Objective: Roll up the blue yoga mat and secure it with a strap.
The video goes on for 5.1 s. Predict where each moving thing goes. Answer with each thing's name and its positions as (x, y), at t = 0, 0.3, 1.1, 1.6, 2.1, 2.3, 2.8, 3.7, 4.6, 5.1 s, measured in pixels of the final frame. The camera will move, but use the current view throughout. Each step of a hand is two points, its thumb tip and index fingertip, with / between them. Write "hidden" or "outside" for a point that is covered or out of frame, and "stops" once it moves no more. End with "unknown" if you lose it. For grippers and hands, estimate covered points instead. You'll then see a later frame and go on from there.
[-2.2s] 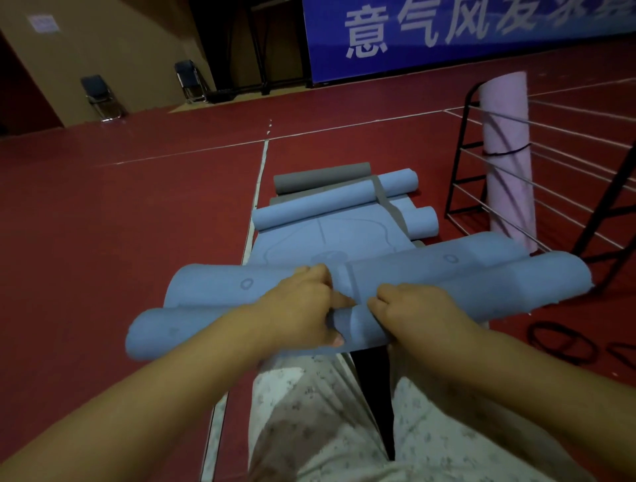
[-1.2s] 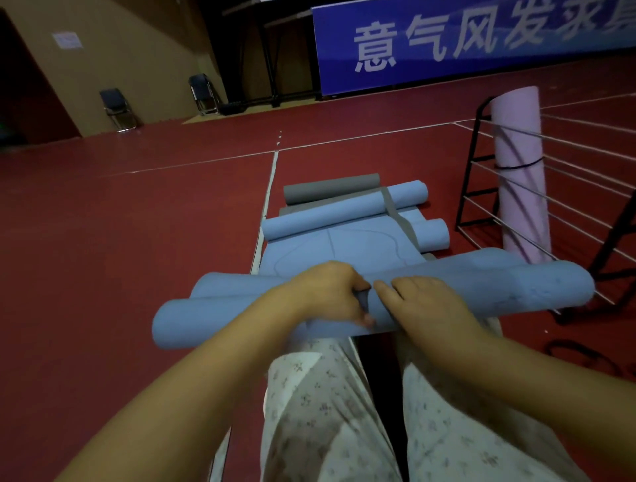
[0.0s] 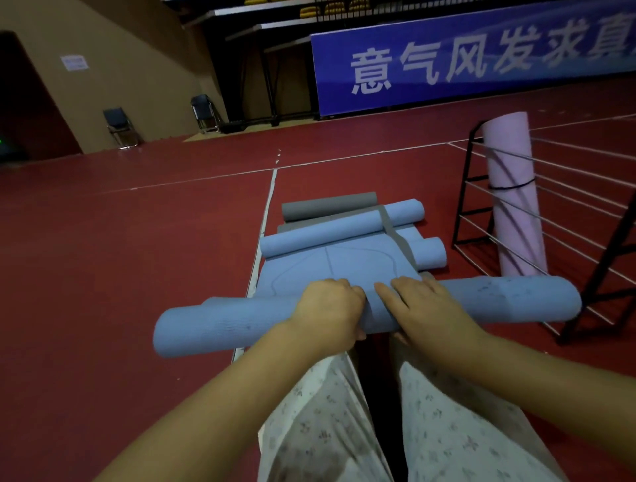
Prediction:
blue yoga mat: (373, 308) (365, 303) (363, 288) (386, 388) (373, 374) (371, 368) (383, 359) (373, 334) (369, 318) (365, 317)
left hand: (366, 320)/(355, 290) (366, 316)/(354, 269) (330, 312)/(338, 274) (336, 468)/(361, 398) (352, 417)/(369, 367) (351, 406)/(366, 368) (333, 425)/(341, 364) (363, 360)/(360, 329) (351, 347)/(360, 299) (321, 341)/(343, 280)
right hand: (408, 346)/(386, 286) (406, 334)/(388, 289) (382, 309)/(374, 266) (451, 463)/(420, 404) (410, 422)/(377, 348) (405, 422)/(383, 357) (398, 395)/(378, 343) (424, 403)/(403, 346) (422, 377)/(399, 311) (396, 328)/(384, 292)

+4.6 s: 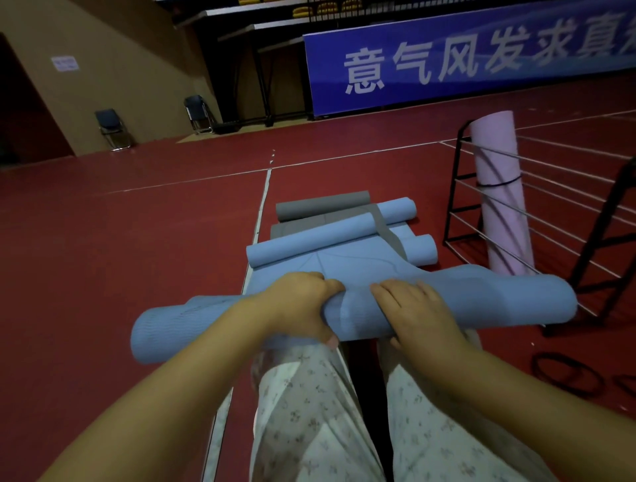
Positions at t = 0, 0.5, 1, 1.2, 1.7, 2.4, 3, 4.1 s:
blue yoga mat: (356, 310) (352, 309) (362, 343) (377, 381) (354, 369) (367, 357) (363, 335) (361, 310)
left hand: (339, 338)/(347, 292) (310, 333)/(330, 274) (290, 389)/(335, 318) (294, 449)/(354, 377) (320, 409)/(368, 338) (329, 416)/(337, 348) (348, 351)/(355, 308) (349, 326)/(351, 281)
right hand: (407, 365)/(385, 304) (382, 319)/(370, 285) (407, 362)/(393, 328) (450, 455)/(417, 392) (386, 403)/(353, 336) (385, 389)/(356, 336) (380, 370)/(363, 313) (384, 340)/(368, 283)

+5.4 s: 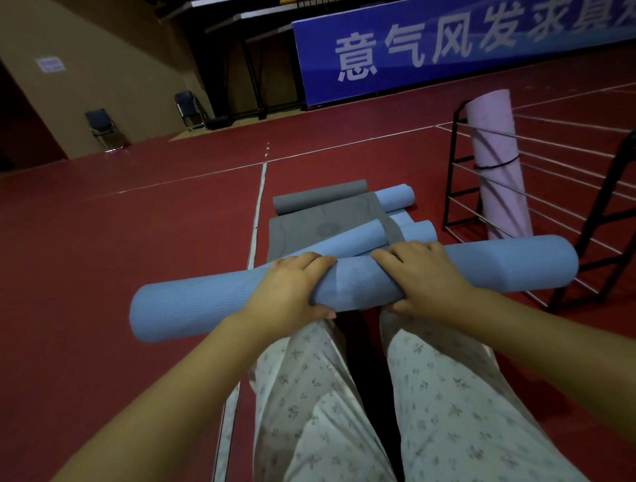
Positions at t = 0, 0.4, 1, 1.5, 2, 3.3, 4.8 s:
blue yoga mat: (355, 283) (357, 282) (376, 380) (360, 346) (363, 330) (360, 305) (370, 346)
left hand: (336, 308)/(336, 250) (310, 313)/(323, 258) (317, 454)/(334, 377) (320, 389)/(339, 331) (328, 361)/(355, 294) (320, 365)/(331, 275) (303, 408)/(321, 334)
right hand: (387, 301)/(372, 253) (389, 298)/(373, 257) (469, 448)/(414, 361) (402, 381)/(356, 299) (393, 362)/(350, 296) (379, 336)/(346, 271) (417, 376)/(388, 313)

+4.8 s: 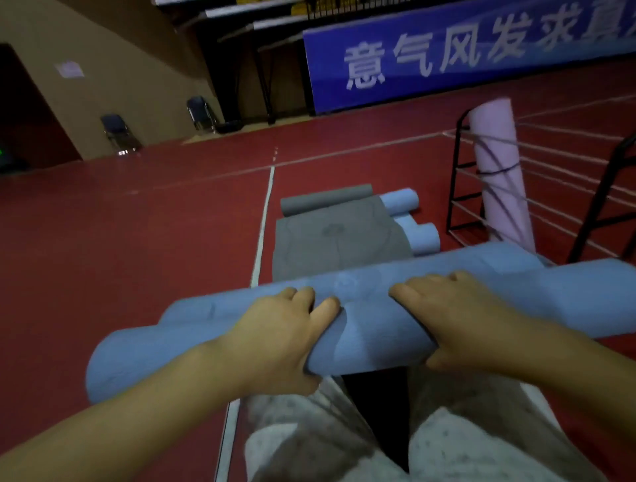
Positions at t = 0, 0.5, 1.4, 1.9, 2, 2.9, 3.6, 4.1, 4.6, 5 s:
blue yoga mat: (368, 326) (373, 357) (367, 324) (363, 312) (364, 310) (361, 290) (359, 277) (361, 268) (383, 345) (390, 375)
left hand: (307, 378)/(325, 315) (330, 409)/(343, 347) (347, 362)/(353, 302) (337, 321)/(349, 289) (338, 316)/(350, 286) (338, 315)/(346, 264) (319, 309)/(331, 244) (323, 301)/(333, 242) (324, 396)/(339, 327) (339, 448)/(354, 363)
right hand: (410, 352)/(385, 297) (421, 406)/(370, 320) (392, 349)/(355, 299) (387, 352)/(358, 275) (384, 346)/(357, 273) (397, 337)/(371, 256) (389, 300)/(360, 242) (404, 290)/(379, 229) (461, 399)/(423, 318) (464, 448)/(424, 350)

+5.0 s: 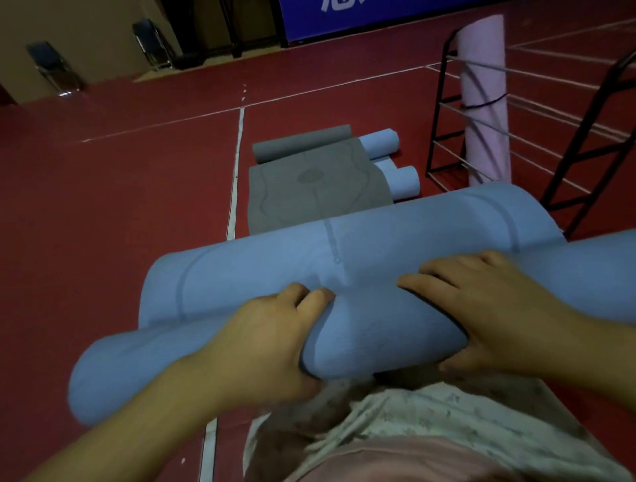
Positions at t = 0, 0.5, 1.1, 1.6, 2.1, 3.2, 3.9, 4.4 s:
blue yoga mat: (368, 313) (350, 294) (352, 275) (338, 264) (345, 252) (338, 236) (354, 308) (334, 281)
left hand: (315, 386)/(330, 304) (308, 334)/(333, 278) (319, 323)/(321, 272) (319, 280)/(329, 234) (320, 280)/(315, 223) (300, 274)/(303, 197) (300, 384)/(312, 299) (290, 319)/(319, 268)
right hand: (439, 376)/(402, 287) (371, 337)/(333, 255) (371, 308)/(330, 246) (355, 284)/(325, 230) (351, 279)/(327, 217) (369, 263)/(330, 195) (403, 363)/(344, 274) (360, 327)/(321, 244)

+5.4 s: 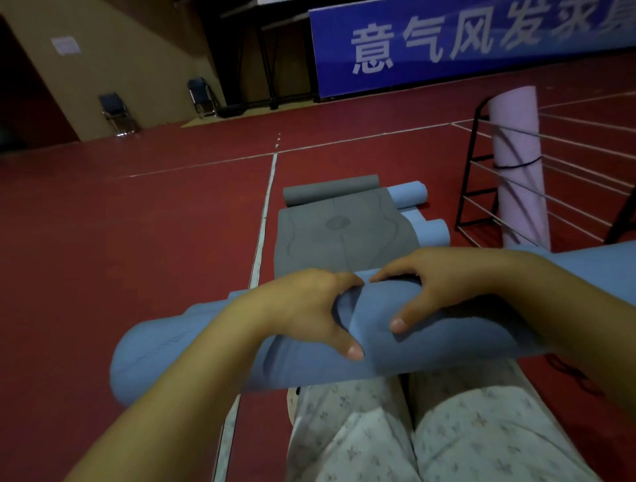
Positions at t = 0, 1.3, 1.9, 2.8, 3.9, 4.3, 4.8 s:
blue yoga mat: (376, 323) (376, 281) (373, 266) (412, 343) (379, 311) (370, 292) (362, 289)
left hand: (364, 353)/(369, 284) (359, 308)/(370, 254) (334, 314)/(345, 228) (347, 411)/(361, 306) (340, 328)/(353, 272) (356, 352)/(364, 260) (361, 250)/(346, 261)
right hand: (386, 329)/(361, 285) (383, 292)/(365, 239) (385, 275)/(364, 227) (476, 400)/(425, 285) (405, 350)/(372, 277) (387, 306)/(364, 261) (385, 336)/(364, 251)

